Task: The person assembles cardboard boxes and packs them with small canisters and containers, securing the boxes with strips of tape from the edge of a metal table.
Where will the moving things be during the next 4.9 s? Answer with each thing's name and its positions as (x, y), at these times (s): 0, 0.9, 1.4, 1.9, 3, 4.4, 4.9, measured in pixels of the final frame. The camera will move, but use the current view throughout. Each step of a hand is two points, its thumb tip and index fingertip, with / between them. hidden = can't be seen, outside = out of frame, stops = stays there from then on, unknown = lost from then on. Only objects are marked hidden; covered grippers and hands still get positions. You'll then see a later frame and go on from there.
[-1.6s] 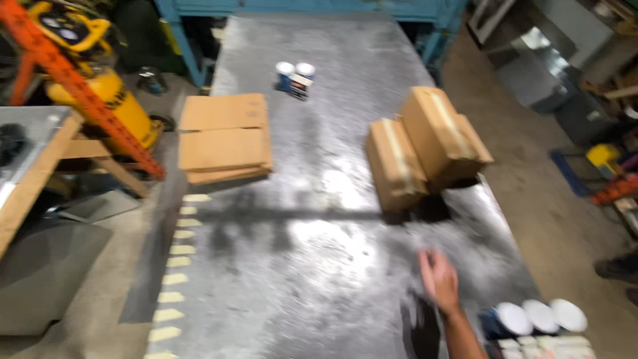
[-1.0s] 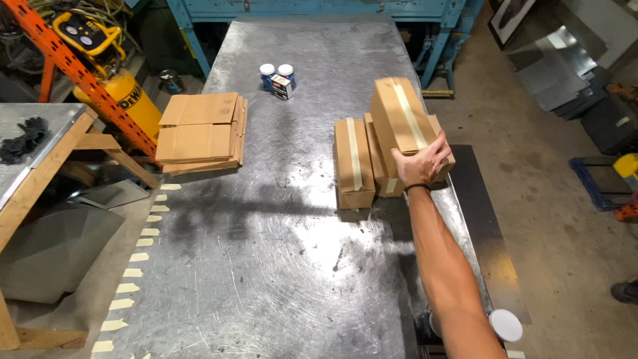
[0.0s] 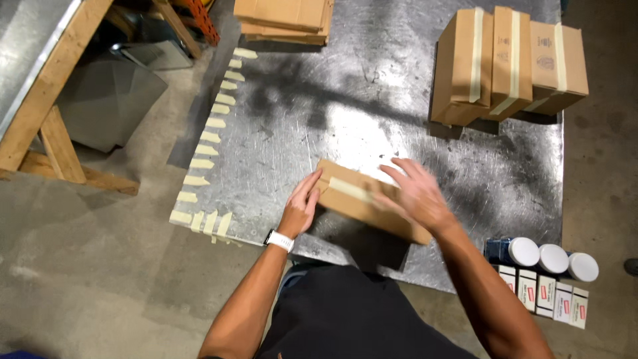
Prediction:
strip of masking tape: (351, 190) (347, 179) (477, 210) (567, 267) (246, 335) (245, 237) (233, 241)
left hand: (318, 191)/(322, 171) (316, 186)/(318, 164) (315, 186)/(319, 164) (312, 185)/(313, 166) (267, 296)/(271, 293) (256, 254)/(255, 254) (253, 302)/(253, 303)
right hand: (375, 206)/(377, 173) (345, 176)/(342, 175) (527, 191)/(518, 189) (618, 282)/(625, 276) (253, 292)/(253, 291) (233, 224)/(257, 219) (238, 220)/(268, 204)

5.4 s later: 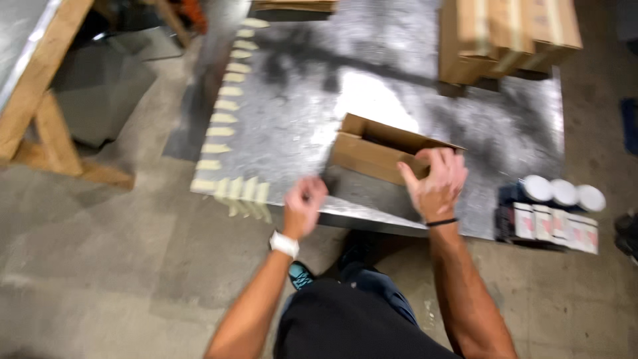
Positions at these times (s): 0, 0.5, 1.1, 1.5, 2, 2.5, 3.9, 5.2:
long cardboard box: (394, 152) (385, 153) (402, 155) (388, 163) (395, 160) (387, 157) (382, 166) (391, 154)
blue jar with white lid: hidden (383, 156) (383, 156) (383, 156) (374, 165) (384, 160) (572, 180) (572, 180)
left hand: (322, 187)/(315, 192) (369, 115)/(355, 120) (369, 135)/(380, 97) (332, 133)/(342, 123) (360, 127)/(348, 140) (355, 128)/(338, 139) (308, 104)/(322, 127) (331, 143)/(330, 136)
right hand: (397, 167)/(413, 166) (431, 196)/(433, 199) (442, 178)/(455, 157) (442, 192)/(457, 169) (379, 180)/(386, 159) (389, 173)/(386, 152) (533, 131)/(545, 141) (454, 155)/(453, 154)

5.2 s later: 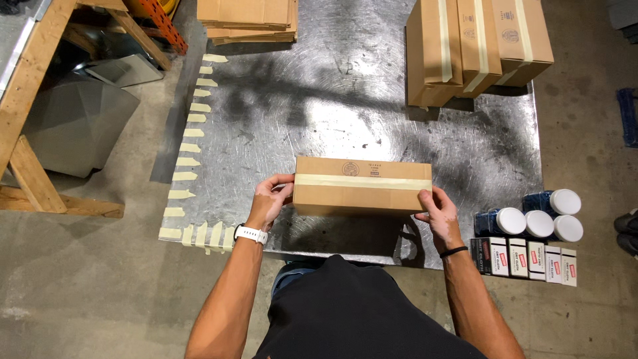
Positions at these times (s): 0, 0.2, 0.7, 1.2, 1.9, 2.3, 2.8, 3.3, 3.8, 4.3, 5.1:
long cardboard box: (363, 185) (363, 185) (360, 185) (367, 191) (356, 184) (353, 175) (357, 181) (366, 178) stops
strip of masking tape: (363, 182) (363, 182) (344, 183) (358, 185) (378, 164) (512, 165) (503, 199) (313, 288) (253, 258) (254, 252) (246, 241)
left hand: (296, 183)/(296, 175) (294, 184)/(294, 177) (287, 185)/(288, 186) (260, 189)/(264, 186) (306, 181)/(309, 159) (302, 167)/(304, 150) (328, 191)/(315, 165) (310, 286)/(313, 287) (251, 278)/(242, 264) (255, 258)/(257, 259) (256, 248)/(258, 250)
right hand: (423, 190)/(425, 185) (422, 189)/(424, 184) (367, 193)/(386, 164) (282, 189)/(282, 185) (382, 140)/(384, 136) (607, 172)/(628, 170) (544, 261)/(521, 198) (304, 266)/(310, 263) (253, 261)/(257, 253) (251, 246)/(255, 241) (245, 239)/(257, 226)

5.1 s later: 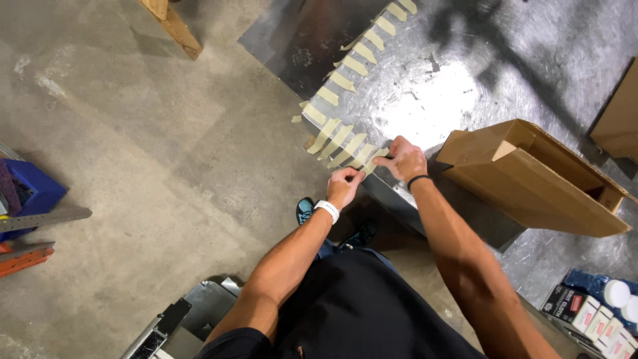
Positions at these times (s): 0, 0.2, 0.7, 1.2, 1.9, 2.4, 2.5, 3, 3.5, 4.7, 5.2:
long cardboard box: (533, 177) (533, 177) (533, 177) (533, 177) (509, 191) (563, 187) (584, 197) (501, 190) (559, 137) outside outside
long cardboard box: (618, 118) (618, 118) (618, 118) (618, 118) (618, 118) (618, 118) (618, 118) (618, 118) (618, 118) (618, 118) outside
left hand: (366, 174)/(362, 176) (360, 178)/(349, 177) (375, 175)/(344, 181) (404, 179)/(381, 203) (533, 147)/(514, 133) (568, 185)/(578, 175) (571, 229)/(585, 221) (478, 243)/(505, 222) (513, 160)/(480, 184) outside/(534, 6) unknown
right hand: (373, 160)/(388, 156) (370, 162)/(393, 156) (377, 148)/(397, 145) (473, 215)/(476, 232) (561, 246)/(569, 219) outside outside (493, 229)/(500, 229) (571, 185)/(552, 183) (562, 167)/(551, 166) (606, 121)/outside

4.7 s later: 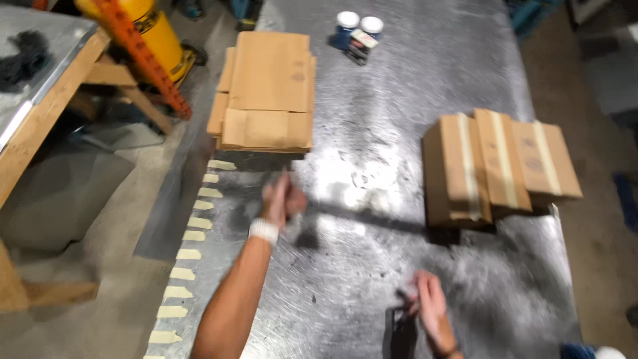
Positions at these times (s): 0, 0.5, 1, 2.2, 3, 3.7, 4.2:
long cardboard box: (457, 172) (449, 169) (415, 236) (408, 347) (404, 349) (409, 337) (409, 337)
strip of masking tape: (469, 166) (469, 166) (469, 166) (403, 330) (538, 340) outside outside
right hand: (421, 277)/(416, 274) (432, 206)/(484, 204) (424, 290)/(467, 263) outside/(376, 333) outside outside outside

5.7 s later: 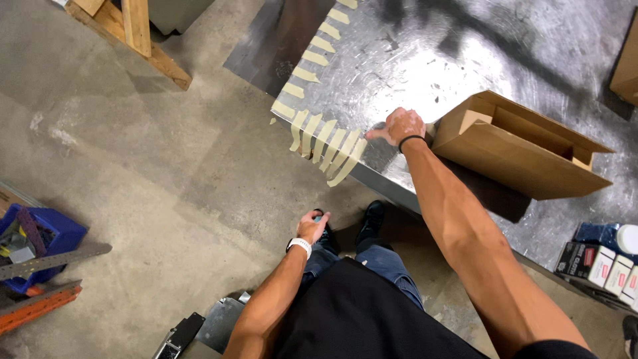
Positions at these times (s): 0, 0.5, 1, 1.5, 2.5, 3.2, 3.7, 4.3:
long cardboard box: (520, 147) (520, 147) (521, 146) (512, 150) (519, 153) (510, 142) (495, 142) (489, 139)
strip of masking tape: (349, 163) (364, 151) (364, 151) (364, 151) (364, 151) hidden hidden hidden
small grit cloth carton: hidden hidden hidden (495, 145) (473, 146) (590, 251) (590, 251) (632, 251)
left hand: (331, 211)/(322, 214) (428, 156)/(416, 155) (510, 94)/(504, 94) (508, 96)/(497, 98) (514, 92)/(496, 92) (499, 81)/(485, 84) (491, 79)/(476, 79) (472, 46)/(466, 70)
right hand: (363, 136)/(389, 127) (502, 166)/(516, 177) (573, 190)/(621, 171) (549, 200)/(546, 200) (472, 162)/(464, 155) (572, 252)/(596, 256) (564, 254)/(587, 264) (631, 221)/outside

